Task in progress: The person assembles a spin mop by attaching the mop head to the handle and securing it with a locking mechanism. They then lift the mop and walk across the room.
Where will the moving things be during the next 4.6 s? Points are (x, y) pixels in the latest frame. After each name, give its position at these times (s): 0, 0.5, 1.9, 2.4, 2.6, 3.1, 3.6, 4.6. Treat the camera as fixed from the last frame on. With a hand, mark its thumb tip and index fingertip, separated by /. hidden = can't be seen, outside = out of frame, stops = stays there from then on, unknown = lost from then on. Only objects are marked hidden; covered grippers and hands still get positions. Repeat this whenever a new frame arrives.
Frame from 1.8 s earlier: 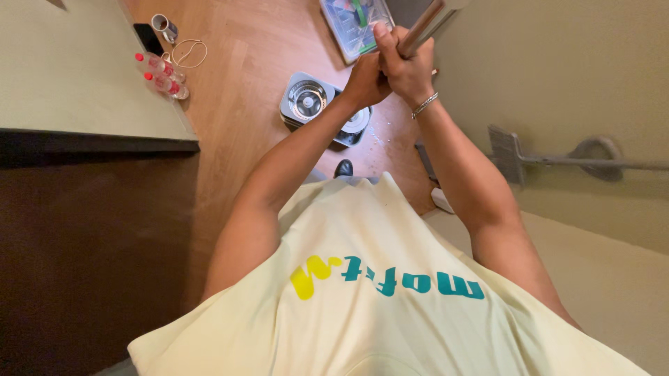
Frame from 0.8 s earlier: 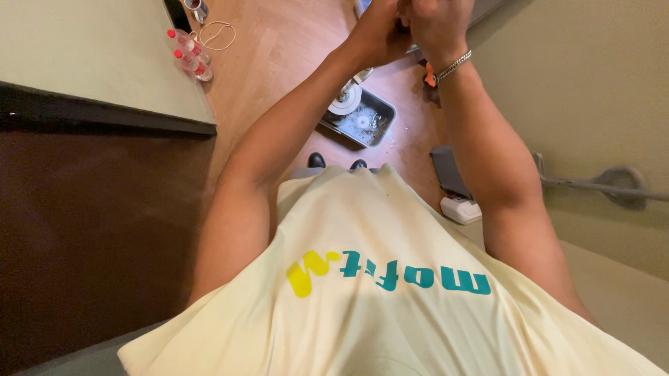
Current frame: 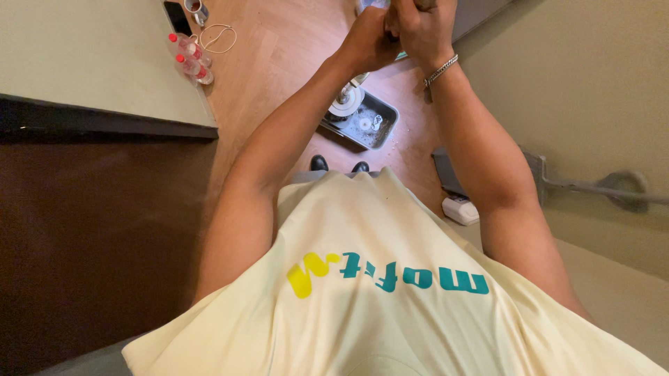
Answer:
spin mop with metal handle and round white head: (361, 77) (362, 75) hidden hidden hidden outside (366, 57) (370, 57)

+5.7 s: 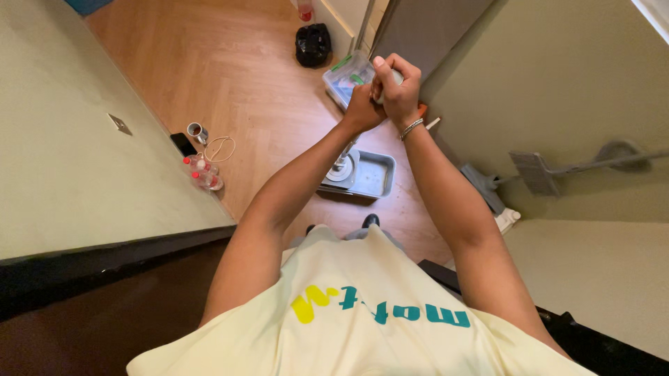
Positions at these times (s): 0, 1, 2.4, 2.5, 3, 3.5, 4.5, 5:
left hand: (392, 101)/(383, 98) (387, 101)/(381, 97) (383, 101)/(374, 85) (382, 101)/(372, 85) (385, 98)/(378, 96) (388, 100)/(381, 90) (390, 96)/(382, 79) (387, 93)/(381, 92)
right hand: (379, 60)/(383, 80) (383, 63)/(379, 79) (365, 69)/(366, 87) (365, 69)/(365, 88) (433, 52)/(392, 68) (404, 58)/(376, 79) (400, 52)/(373, 72) (410, 50)/(376, 56)

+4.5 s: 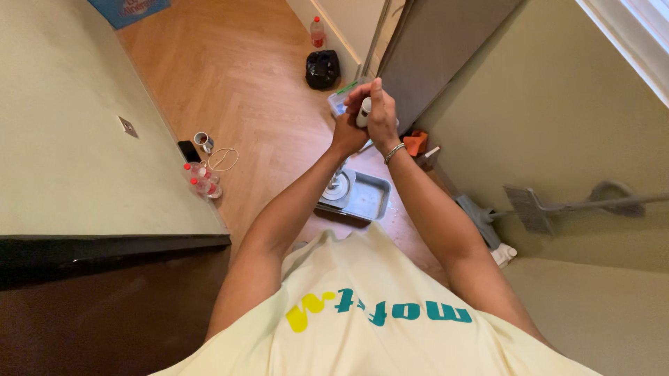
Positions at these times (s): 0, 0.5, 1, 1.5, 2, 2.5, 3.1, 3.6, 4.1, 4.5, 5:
left hand: (378, 122)/(373, 104) (375, 118)/(371, 117) (375, 118)/(374, 112) (374, 120)/(369, 115) (375, 119)/(370, 111) (369, 118)/(367, 114) (369, 119)/(365, 112) (369, 120)/(366, 112) (371, 121)/(368, 113) (375, 119)/(372, 109) (390, 119)/(386, 111)
right hand: (382, 80)/(358, 97) (391, 79)/(361, 82) (392, 78)/(361, 80) (379, 79)/(357, 96) (381, 80)/(361, 88) (367, 94)/(359, 101) (363, 95)/(356, 103) (365, 97)/(358, 104) (363, 101)/(360, 101) (357, 100)/(364, 94) (376, 97)/(387, 97)

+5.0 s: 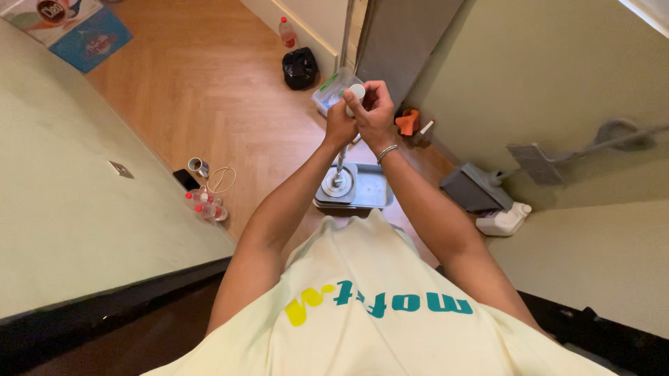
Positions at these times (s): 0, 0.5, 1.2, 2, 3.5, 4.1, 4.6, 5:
spin mop with metal handle and round white head: (342, 156) (344, 159) (337, 172) (338, 173) (337, 175) (332, 161) (327, 147) (329, 122)
left hand: (367, 109)/(362, 102) (373, 114)/(369, 108) (360, 124)/(354, 123) (355, 132)/(351, 130) (353, 148)/(348, 148) (349, 131)/(344, 123) (374, 64)/(366, 59) (363, 113)/(349, 119)
right hand: (348, 93)/(359, 90) (354, 96)/(364, 96) (340, 93)/(344, 114) (331, 110)/(340, 123) (325, 134)/(335, 145) (317, 115)/(327, 126) unknown

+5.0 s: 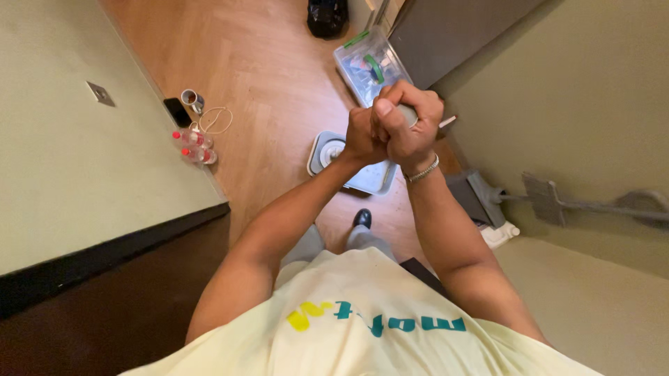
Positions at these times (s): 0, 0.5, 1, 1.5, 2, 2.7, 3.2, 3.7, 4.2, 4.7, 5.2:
spin mop with metal handle and round white head: (361, 141) (353, 154) (352, 159) (354, 159) (353, 159) (349, 163) stops
left hand: (401, 130)/(383, 132) (383, 127)/(376, 124) (390, 106)/(385, 102) (394, 99)/(389, 96) (394, 109)/(388, 102) (390, 115)/(384, 111) (391, 117)/(386, 106) (392, 116)/(388, 96) (388, 114)/(388, 104) stops
right hand: (385, 103)/(389, 122) (363, 108)/(369, 128) (373, 79)/(377, 96) (381, 70)/(384, 90) (378, 80)/(381, 100) (378, 89)/(374, 103) (372, 97)/(371, 102) (354, 107)/(369, 94) (359, 97)/(364, 102) (356, 100)/(365, 102) (359, 103)/(366, 104)

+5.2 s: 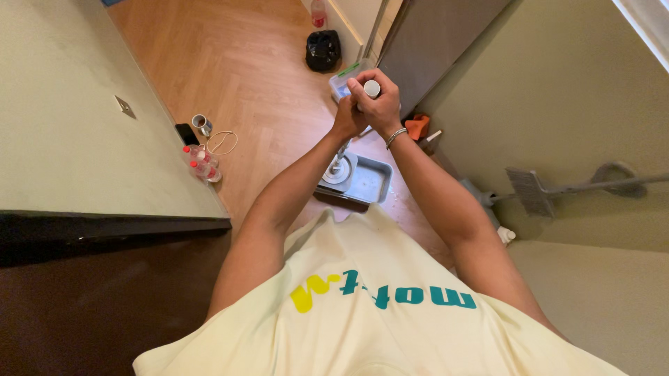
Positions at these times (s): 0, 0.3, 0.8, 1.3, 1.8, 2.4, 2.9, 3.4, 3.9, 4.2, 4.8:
left hand: (377, 103)/(378, 96) (377, 105)/(376, 98) (378, 108)/(377, 99) (374, 109)/(373, 101) (365, 109)/(364, 102) (367, 116)/(366, 108) (370, 116)/(366, 106) (369, 116)/(367, 108) (370, 112)/(366, 107) (369, 112)/(366, 107) (373, 107)/(368, 90)
right hand: (351, 82)/(357, 85) (349, 82)/(355, 90) (352, 84)/(357, 91) (347, 85)/(352, 93) (336, 87)/(342, 95) (338, 95)/(342, 103) (340, 96)/(346, 104) (340, 96)/(345, 103) (376, 79)/(358, 91) (380, 73)/(358, 87) (368, 71)/(351, 92)

